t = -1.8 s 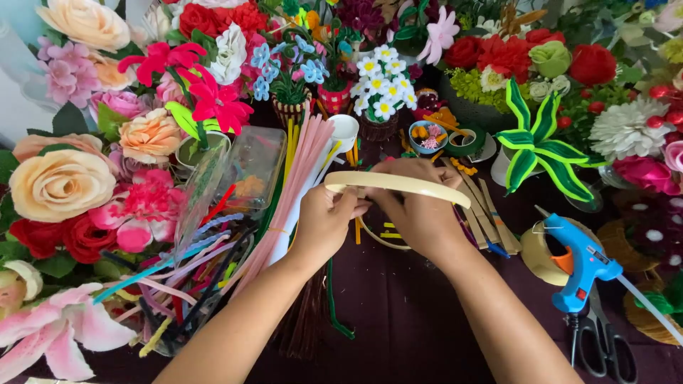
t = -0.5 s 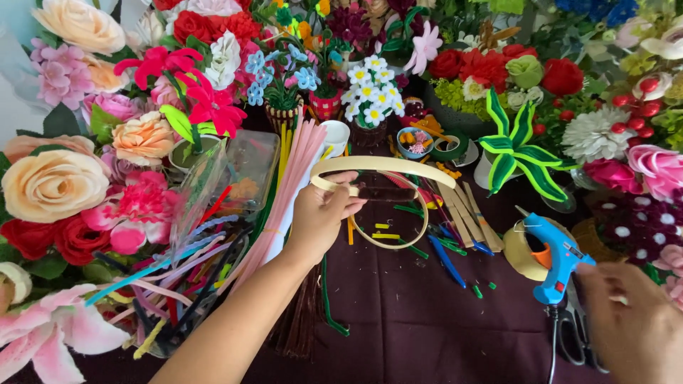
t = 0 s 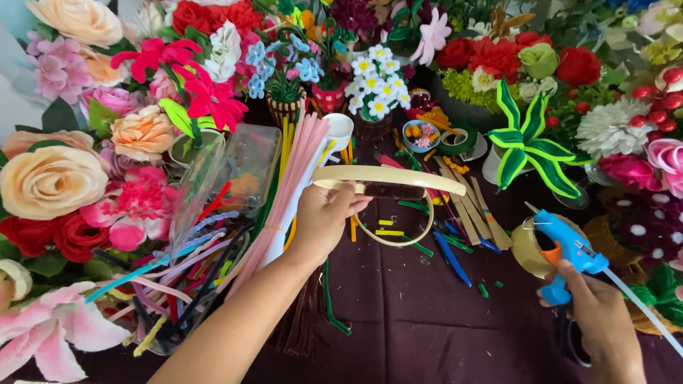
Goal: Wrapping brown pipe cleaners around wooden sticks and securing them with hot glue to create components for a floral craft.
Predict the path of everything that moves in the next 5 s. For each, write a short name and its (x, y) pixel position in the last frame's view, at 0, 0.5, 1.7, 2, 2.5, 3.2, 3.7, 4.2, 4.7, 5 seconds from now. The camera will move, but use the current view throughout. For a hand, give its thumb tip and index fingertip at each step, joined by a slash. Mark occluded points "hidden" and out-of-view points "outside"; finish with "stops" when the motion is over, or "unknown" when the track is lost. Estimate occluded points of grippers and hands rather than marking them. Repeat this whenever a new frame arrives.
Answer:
cream headband partly wrapped in brown pipe cleaner: (386, 175) (390, 186) (399, 214) (400, 220) (399, 222) (401, 226) (401, 226) (401, 225) (382, 197) (374, 196)
blue hot glue gun: (568, 251) (580, 253) (419, 229) (418, 230) (417, 230) (417, 229) (419, 231) (419, 234) (542, 266) (611, 246)
left hand: (352, 183)/(364, 183) (352, 192)/(366, 175) (350, 184)/(361, 169) (353, 186)/(362, 170) (350, 186)/(361, 168) (352, 188)/(363, 169) (353, 187)/(363, 169) (351, 187)/(362, 168) (340, 174)/(349, 161) (339, 174)/(347, 159)
right hand: (564, 260)/(542, 285) (574, 271)/(557, 268) (410, 266)/(429, 230) (408, 264)/(428, 224) (408, 264)/(426, 225) (410, 262)/(430, 217) (410, 261)/(431, 217) (411, 271)/(431, 231) (532, 293)/(524, 278) (601, 266)/(613, 301)

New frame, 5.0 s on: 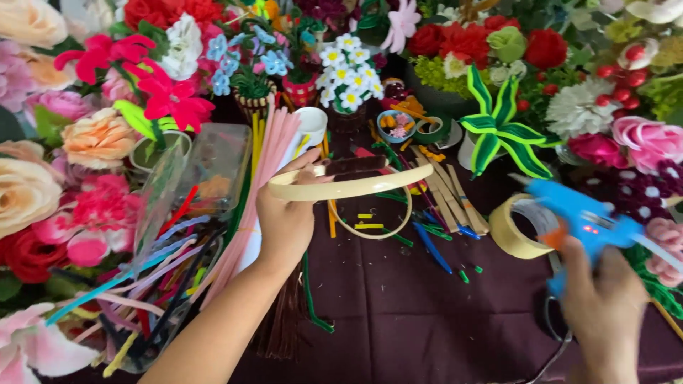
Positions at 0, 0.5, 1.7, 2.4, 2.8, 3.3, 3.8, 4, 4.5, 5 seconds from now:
cream headband partly wrapped in brown pipe cleaner: (348, 189) (352, 192) (367, 196) (361, 185) (376, 198) (375, 190) (369, 171) (365, 155) (361, 140) (309, 106)
blue hot glue gun: (582, 222) (545, 221) (544, 233) stops
left hand: (309, 169)/(317, 152) (315, 175)/(327, 162) (324, 182)/(330, 162) (320, 178)/(326, 159) (334, 188)/(340, 169) (337, 186)/(342, 167) (335, 186)/(344, 173) (333, 189)/(340, 172) (334, 190)/(343, 172) (355, 186)/(360, 169)
right hand: (573, 242)/(586, 275) (536, 234)/(551, 264) (366, 191)/(364, 174) (473, 139)/(452, 156) (364, 187)/(356, 170) (361, 189)/(353, 183) (358, 193)/(350, 192) (355, 194)/(347, 194) (359, 197)/(348, 202) (365, 188)/(360, 184)

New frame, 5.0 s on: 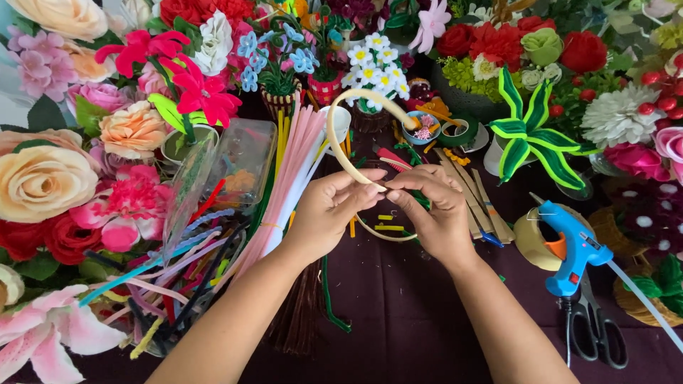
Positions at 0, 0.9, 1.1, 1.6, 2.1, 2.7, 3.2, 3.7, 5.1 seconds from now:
cream headband partly wrapped in brown pipe cleaner: (337, 105) (330, 145) (330, 148) (329, 155) (355, 128) (366, 135) (376, 145) (357, 160) (346, 170)
left hand: (379, 187)/(385, 170) (378, 187)/(379, 169) (375, 188)/(377, 173) (376, 184)/(379, 166) (367, 178)/(376, 162) (373, 189)/(357, 152) (364, 187)/(342, 138) (360, 190)/(346, 138) (387, 214)/(396, 206)
right hand: (389, 189)/(384, 185) (386, 197)/(388, 184) (383, 196)/(384, 186) (387, 197)/(392, 174) (416, 179)/(418, 155) (428, 170)/(432, 146) (426, 177)/(428, 146) (421, 187)/(420, 158) (409, 204)/(404, 182)

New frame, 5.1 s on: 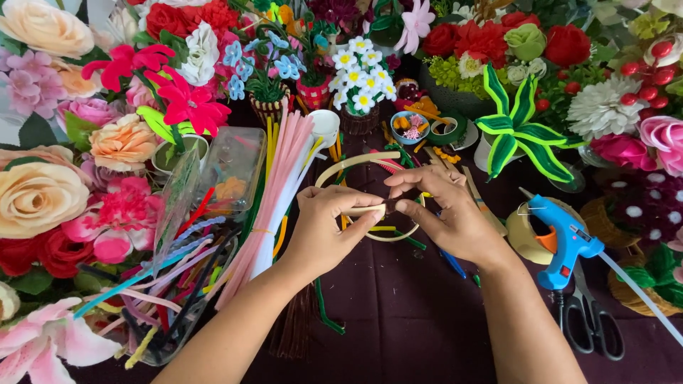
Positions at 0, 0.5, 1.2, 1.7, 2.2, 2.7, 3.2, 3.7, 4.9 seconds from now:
cream headband partly wrapped in brown pipe cleaner: (331, 173) (329, 174) (354, 172) (352, 175) (358, 179) (330, 172) (315, 179) stops
blue hot glue gun: (567, 239) (567, 239) (567, 239) (565, 239) (573, 239) (494, 254) (427, 248) stops
left hand: (374, 215)/(382, 206) (375, 205)/(382, 195) (376, 205)/(380, 190) (355, 187)/(358, 169) (359, 198)/(360, 172) (369, 208)/(364, 176) (373, 208)/(371, 180) stops
right hand: (394, 203)/(388, 182) (404, 182)/(405, 153) (409, 185)/(415, 155) (573, 255)/(560, 287) (557, 252)/(541, 260) (469, 286)/(472, 253) (418, 278)/(441, 229) (414, 275)/(434, 232) (415, 274)/(433, 234)

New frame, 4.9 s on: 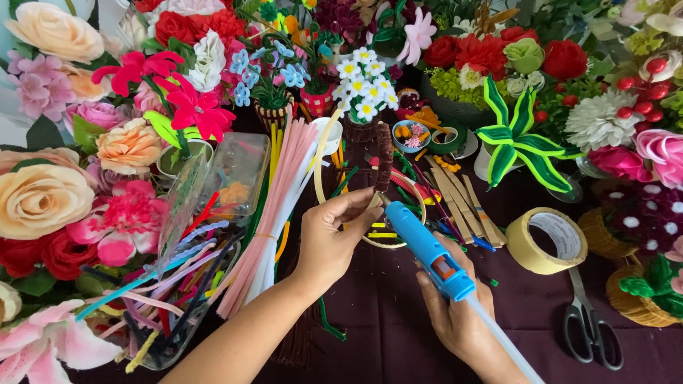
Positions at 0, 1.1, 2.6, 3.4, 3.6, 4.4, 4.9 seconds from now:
cream headband partly wrapped in brown pipe cleaner: (319, 187) (321, 186) (323, 185) (329, 184) stops
blue hot glue gun: (429, 252) (430, 251) (431, 254) (484, 266) (479, 268) (444, 258) (446, 258)
left hand: (379, 213)/(378, 189) (381, 215)/(380, 190) (381, 215)/(380, 191) (382, 215)/(381, 192) (384, 217)/(383, 194) stops
right hand: (419, 280)/(438, 240) (421, 279)/(439, 240) (422, 280)/(441, 238) (466, 287)/(465, 257) (456, 292)/(464, 256) (431, 285)/(446, 248) (433, 284)/(447, 253)

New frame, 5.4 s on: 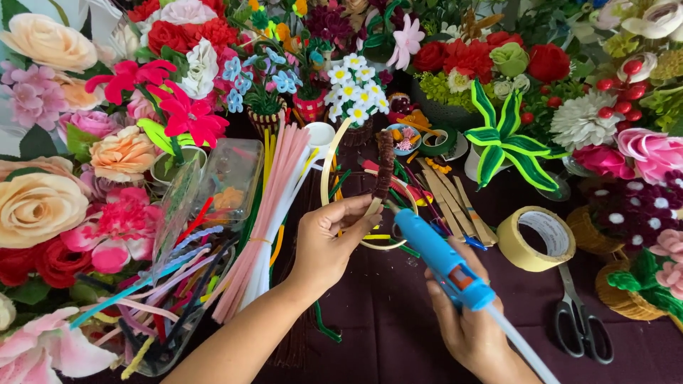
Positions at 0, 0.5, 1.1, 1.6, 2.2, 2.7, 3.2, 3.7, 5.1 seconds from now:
cream headband partly wrapped in brown pipe cleaner: (324, 190) (314, 173) (300, 165) (283, 163) (296, 171) (303, 176) (288, 168) (276, 164) (297, 176)
blue hot glue gun: (443, 259) (626, 259) (550, 239) (543, 239) stops
single brown pipe cleaner: hidden hidden hidden hidden hidden (283, 335) (531, 229) (393, 187) (393, 198)
left hand: (379, 219)/(377, 197) (357, 204)/(353, 180) (338, 193)/(333, 171) (333, 187)/(325, 166) (353, 198)/(349, 178) (356, 207)/(355, 190) (345, 196)/(344, 177) (342, 190)/(343, 171) (364, 209)/(368, 189)
right hand: (433, 288)/(455, 240) (616, 289)/(607, 310) (560, 244)/(556, 285) (571, 239)/(582, 256) (284, 304)/(284, 307) (289, 326)/(285, 324) (485, 259)/(463, 264) (391, 189)/(387, 184) (371, 199)/(375, 200)

